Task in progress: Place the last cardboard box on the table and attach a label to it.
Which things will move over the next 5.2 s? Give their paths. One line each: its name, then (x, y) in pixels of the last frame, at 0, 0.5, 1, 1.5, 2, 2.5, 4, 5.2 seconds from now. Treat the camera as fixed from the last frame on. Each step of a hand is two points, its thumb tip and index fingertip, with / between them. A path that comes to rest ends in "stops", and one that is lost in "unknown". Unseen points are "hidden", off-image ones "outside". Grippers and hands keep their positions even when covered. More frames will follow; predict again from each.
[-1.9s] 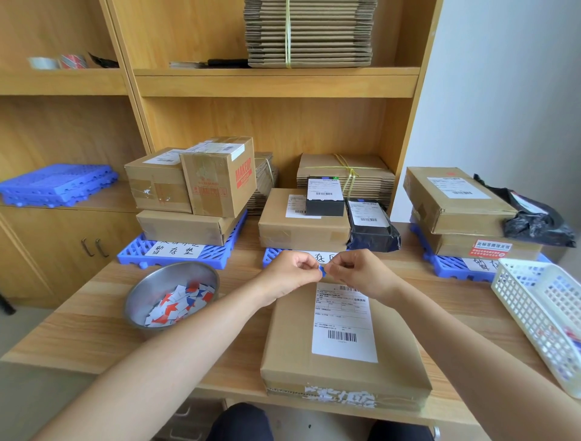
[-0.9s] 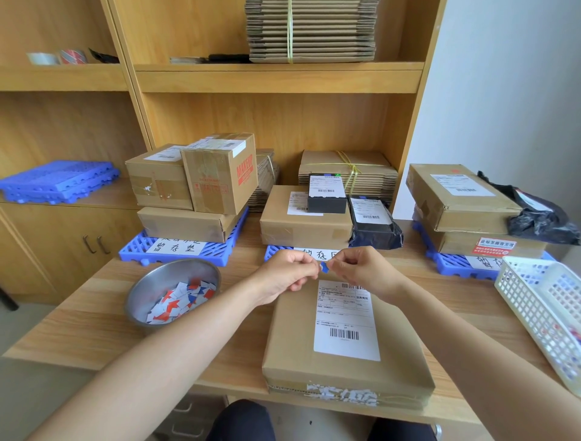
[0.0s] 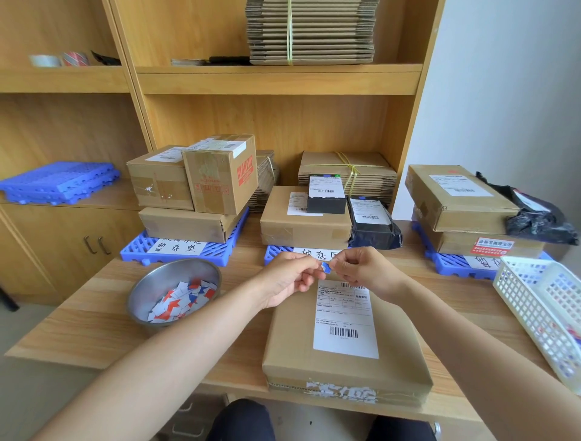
small blue sticker: (326, 267) (327, 265) (325, 268) (324, 266) (324, 261) (346, 262) (453, 275) outside
left hand: (321, 268)/(325, 271) (325, 269)/(326, 269) (324, 275)/(324, 272) (323, 273)/(325, 271) (323, 269)/(323, 266) (348, 268)/(346, 268) (453, 281)/(449, 277) outside
right hand: (329, 262)/(334, 275) (329, 260)/(334, 272) (328, 261)/(331, 273) (329, 259)/(332, 271) (330, 262)/(327, 262) (350, 267)/(347, 266) (459, 275)/(457, 280) outside

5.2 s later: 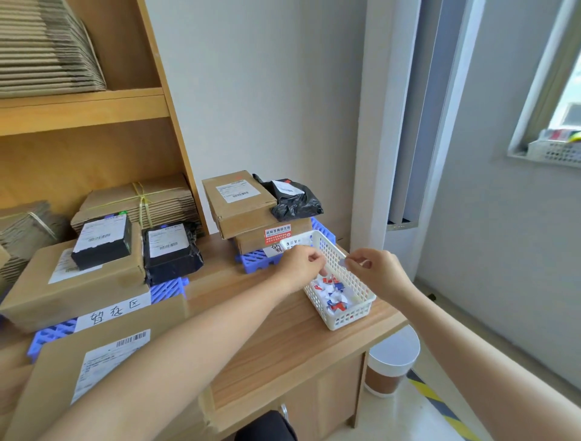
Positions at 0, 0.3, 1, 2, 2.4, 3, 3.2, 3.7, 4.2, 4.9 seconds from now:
flat cardboard box with torn label residue: (104, 377) (104, 377) (104, 377) (104, 377) (104, 377) (104, 377) (104, 377) (104, 377) (104, 377) (99, 431)
small blue sticker: (343, 262) (285, 263) (106, 316) (133, 324) (135, 323) (139, 322) stops
left hand: (323, 260)/(325, 269) (287, 261)/(286, 272) (112, 306)/(110, 321) (79, 338)/(89, 331) (81, 335)/(86, 316) (83, 337)/(87, 314) (83, 337)/(87, 314) (83, 338)/(87, 314) (76, 349)/(82, 327) outside/(42, 417)
right hand: (346, 261)/(345, 265) (295, 264)/(292, 264) (125, 312)/(127, 327) (137, 321)/(158, 319) (128, 315)/(156, 283) (141, 310)/(159, 279) (154, 305)/(159, 280) (141, 313)/(154, 284) (140, 328)/(155, 297) outside/(150, 370)

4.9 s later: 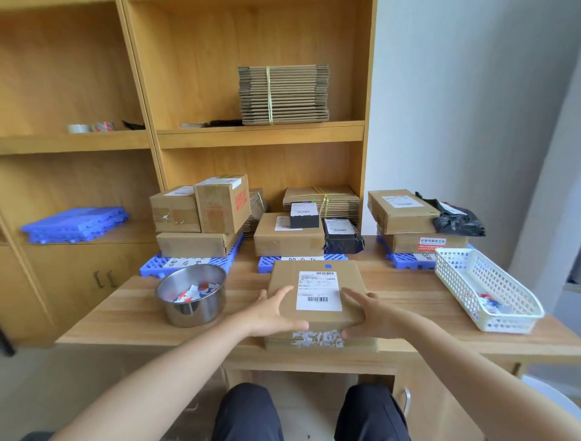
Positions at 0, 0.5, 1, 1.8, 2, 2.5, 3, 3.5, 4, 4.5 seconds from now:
flat cardboard box with torn label residue: (319, 303) (300, 241) (293, 214) (293, 167) (290, 162) (283, 164) (293, 169) (301, 207) (294, 212) (291, 210)
small blue sticker: (328, 266) (313, 211) (299, 193) (294, 148) (292, 143) (282, 147) (293, 152) (306, 193) (302, 196) (300, 195)
small black box with white label: (304, 215) (304, 215) (304, 215) (304, 215) (304, 215) (304, 208) (329, 209) (357, 206) (341, 216) (339, 210)
left hand: (311, 326)/(292, 284) (264, 241)/(254, 231) (258, 214)/(248, 209) (256, 160)/(257, 154) (253, 154)/(255, 148) (246, 159)/(248, 155) (256, 165)/(259, 159) (270, 201)/(272, 196) (262, 207)/(266, 202) (257, 206)/(261, 203)
right hand: (342, 338)/(343, 288) (323, 269)/(326, 228) (321, 228)/(336, 193) (319, 221)/(326, 209) (305, 221)/(314, 210) (285, 217)/(304, 212) (319, 221)/(331, 213) (350, 218)/(360, 207) (334, 230)/(342, 223) (321, 209)/(326, 208)

